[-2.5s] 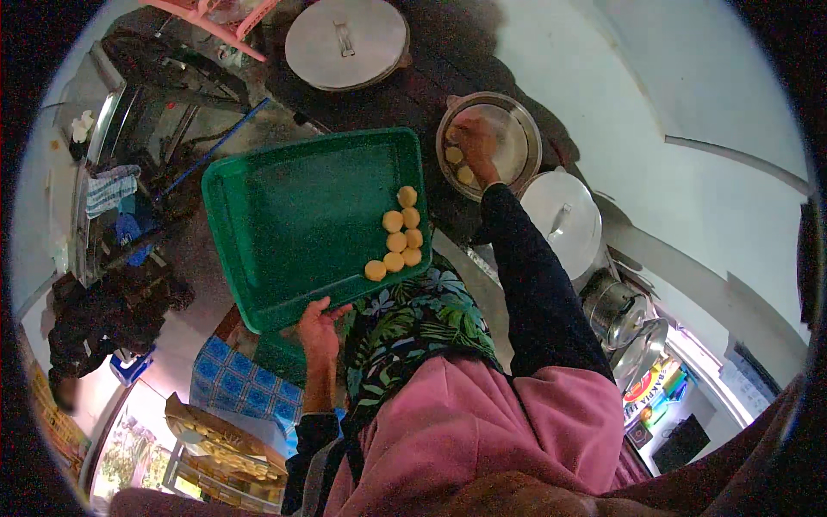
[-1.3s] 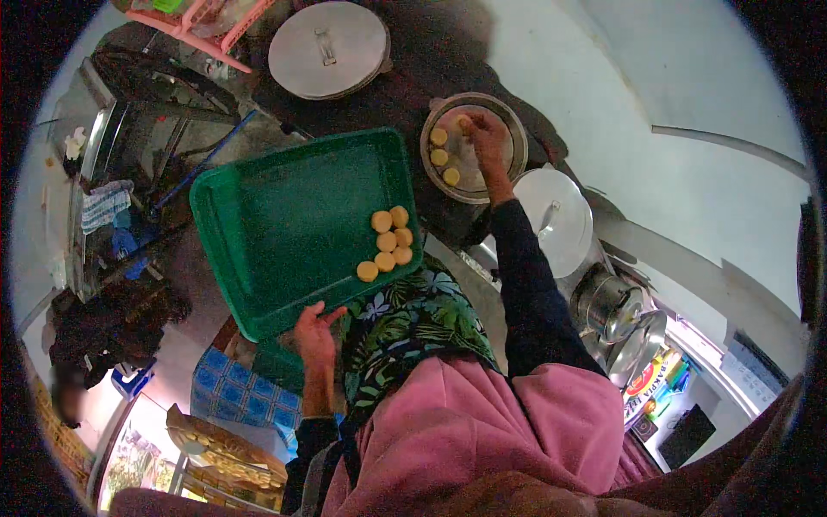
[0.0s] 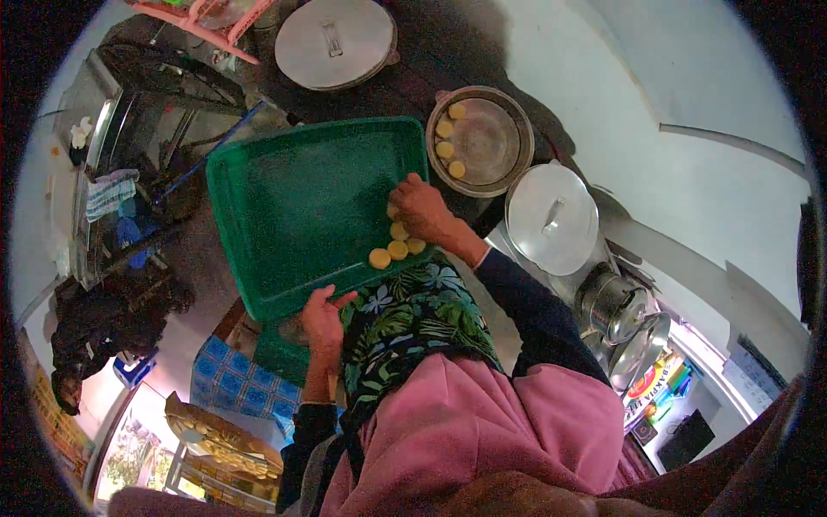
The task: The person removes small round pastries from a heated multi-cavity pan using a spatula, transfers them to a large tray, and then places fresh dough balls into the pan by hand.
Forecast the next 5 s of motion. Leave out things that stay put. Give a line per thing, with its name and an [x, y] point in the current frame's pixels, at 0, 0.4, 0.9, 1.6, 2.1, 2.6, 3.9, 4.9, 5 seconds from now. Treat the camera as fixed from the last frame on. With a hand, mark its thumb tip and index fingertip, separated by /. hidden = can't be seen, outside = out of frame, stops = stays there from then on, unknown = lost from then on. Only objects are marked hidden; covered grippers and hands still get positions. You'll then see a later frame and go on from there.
green plastic tray: [320, 211] [340, 207] [326, 214] [317, 216] [319, 218] [312, 221] [342, 196] [326, 208] [322, 212]
yellow dough ball: [394, 211] [419, 215] [491, 120] [478, 105] stops
yellow dough ball: hidden hidden [418, 206] [408, 203] [411, 206] [401, 205] [440, 185] [495, 112] [492, 111]
yellow dough ball: [399, 231] [418, 231] [405, 232] [398, 228] [400, 231] [392, 230] [423, 216] [407, 221] [403, 221]
yellow dough ball: hidden [436, 230] [423, 228] [415, 224] [416, 227] [409, 225] [440, 214] [424, 216] [420, 216]
yellow dough ball: [397, 249] [415, 250] [402, 251] [396, 249] [399, 251] [392, 250] [420, 237] [407, 242] [402, 241]
left hand: [326, 292]/[327, 296] [344, 292]/[341, 282] [329, 297]/[329, 293] [325, 298]/[325, 294] [328, 299]/[328, 293] [324, 303]/[325, 298] [349, 280]/[348, 275] [336, 293]/[333, 288] [335, 295]/[331, 289]
right hand: [403, 217]/[396, 202] [424, 214]/[420, 200] [492, 125]/[492, 119] [481, 102]/[487, 103] [456, 117]/[463, 110] [454, 114]/[460, 106] [451, 177]/[442, 168] [499, 114]/[505, 108] [499, 113]/[505, 110]

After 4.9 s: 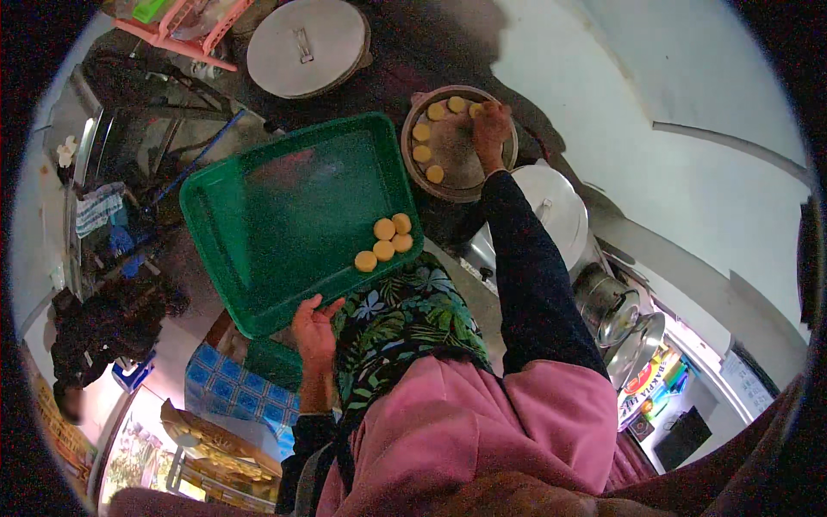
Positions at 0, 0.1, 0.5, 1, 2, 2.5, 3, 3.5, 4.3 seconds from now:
green plastic tray: [301, 220] [297, 224] [300, 216] [311, 197] [324, 205] [324, 201] [320, 206] [322, 226] [315, 252]
yellow dough ball: [384, 229] [380, 230] [384, 226] [391, 213] [451, 162] [445, 162] [449, 170] [450, 188] [399, 208]
yellow dough ball: [401, 224] [396, 224] [401, 220] [408, 219] [421, 219] [423, 213] [423, 215] [422, 229] [412, 240]
yellow dough ball: [384, 251] [379, 250] [382, 246] [391, 233] [402, 244] [405, 238] [404, 240] [406, 255] [401, 267]
left hand: [314, 304]/[311, 299] [313, 307]/[309, 300] [313, 300]/[313, 297] [322, 283]/[322, 283] [331, 290]/[326, 282] [332, 284]/[332, 283] [333, 290]/[330, 283] [340, 305]/[331, 292] [346, 322]/[339, 313]
right hand: [480, 112]/[486, 106] [481, 111]/[487, 107] [480, 113]/[488, 111] [404, 217]/[405, 205] [464, 159]/[453, 148] [459, 162]/[447, 149] [456, 165]/[446, 154] [460, 172]/[445, 167] [408, 196]/[394, 187]

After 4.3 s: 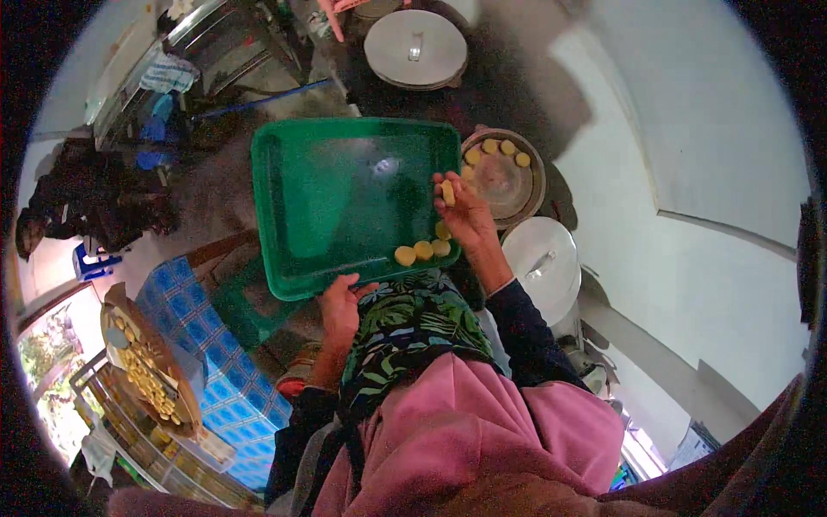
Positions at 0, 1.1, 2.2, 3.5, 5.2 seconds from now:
green plastic tray: [355, 203] [268, 206] [286, 206] [318, 201] [278, 211]
yellow dough ball: [448, 193] [306, 199] [307, 216] [380, 208] hidden
yellow dough ball: [423, 249] [343, 235] [365, 239] [403, 243] hidden
left hand: [351, 278]/[347, 268] [289, 270]/[295, 262] [310, 266]/[311, 265] [341, 267]/[343, 261] [308, 274]/[310, 270]
right hand: [461, 185]/[451, 176] [329, 178]/[321, 174] [335, 192]/[324, 182] [394, 180]/[385, 184] [313, 204]/[313, 213]

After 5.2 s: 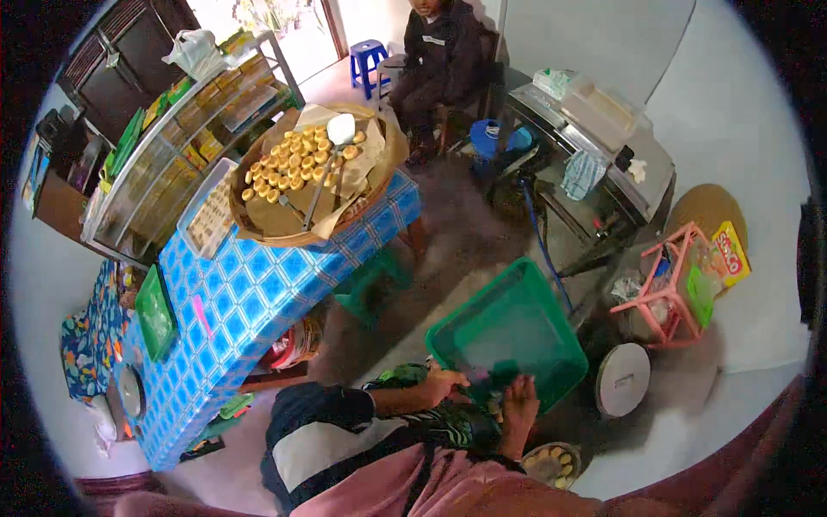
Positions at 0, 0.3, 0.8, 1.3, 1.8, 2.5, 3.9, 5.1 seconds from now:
green plastic tray: [508, 339] [504, 328] [516, 328] [536, 381] [521, 388] [511, 388] [525, 396] [510, 374]
yellow dough ball: hidden hidden [539, 381] [551, 451] [547, 469] [544, 485] [551, 492] [551, 492]
yellow dough ball: hidden hidden hidden hidden [506, 450] [506, 445] [519, 456] [502, 515]
yellow dough ball: hidden hidden hidden [510, 443] [489, 442] [488, 440] [500, 452] [486, 420]
left hand: [462, 378]/[455, 371] [465, 370]/[459, 367] [466, 370]/[466, 369] [482, 394]/[481, 392] [465, 397]/[470, 391] [456, 405]/[461, 398] [475, 411]/[480, 404] [463, 382]/[463, 378]
right hand: [532, 380]/[524, 381] [527, 368]/[521, 368] [552, 391]/[549, 378] [568, 459]/[569, 446] [537, 501]/[543, 500] [546, 489]/[553, 491] [518, 458]/[526, 454] outside/[508, 515]

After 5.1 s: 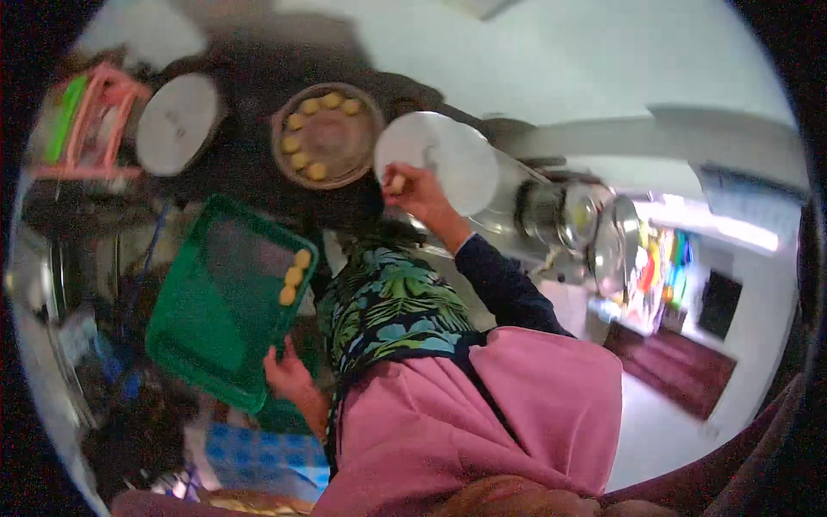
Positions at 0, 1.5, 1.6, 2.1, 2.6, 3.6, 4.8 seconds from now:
green plastic tray: [233, 300] [222, 338] [220, 335] [220, 325] [217, 326] [217, 321] [212, 288]
yellow dough ball: [397, 184] [332, 170] [334, 170] [332, 159] [326, 159] [325, 165] [288, 188]
yellow dough ball: [293, 277] [272, 297] [272, 294] [276, 286] [272, 288] [273, 285] [280, 258]
left hand: [272, 350]/[270, 344] [269, 380]/[269, 375] [270, 374]/[266, 370] [273, 366]/[260, 362] [266, 368]/[260, 364] [267, 364]/[258, 359] [263, 334]/[261, 331]
right hand: [399, 180]/[394, 173] [340, 168]/[337, 161] [341, 167]/[338, 159] [340, 156]/[338, 151] [339, 154]/[337, 143] [337, 162]/[339, 152] [282, 254]/[280, 247]

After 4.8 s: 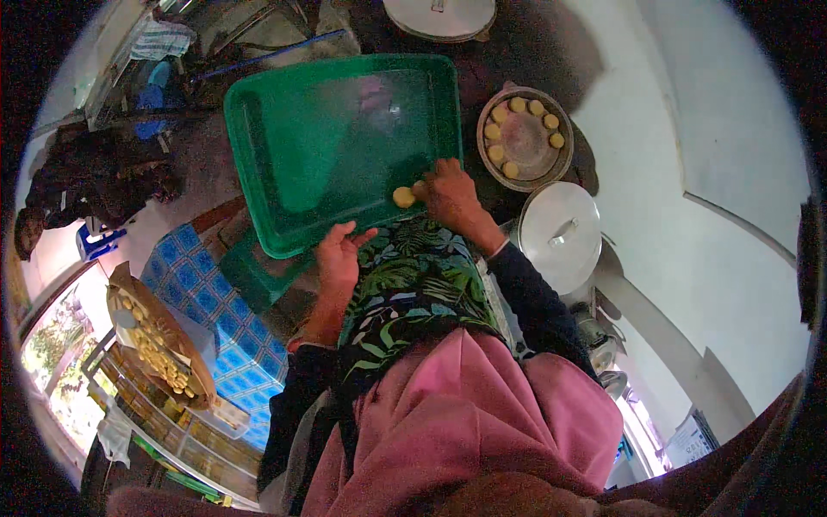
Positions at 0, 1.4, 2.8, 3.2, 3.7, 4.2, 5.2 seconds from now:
green plastic tray: [342, 149] [372, 166] [336, 162] [330, 172] [327, 170] [330, 161] [335, 159]
yellow dough ball: [421, 190] [446, 183] hidden hidden hidden [512, 165] [518, 167]
left hand: [346, 227]/[345, 222] [380, 237]/[385, 232] [332, 239]/[328, 228] [340, 248]/[333, 236] [338, 244]/[328, 230] [333, 239]/[328, 230] [339, 236]/[335, 228]
right hand: [426, 189]/[429, 182] [458, 174]/[444, 169] [514, 154]/[512, 142] [509, 148]/[507, 141] [507, 154]/[509, 147] [514, 161]/[513, 155] [523, 164]/[523, 156]

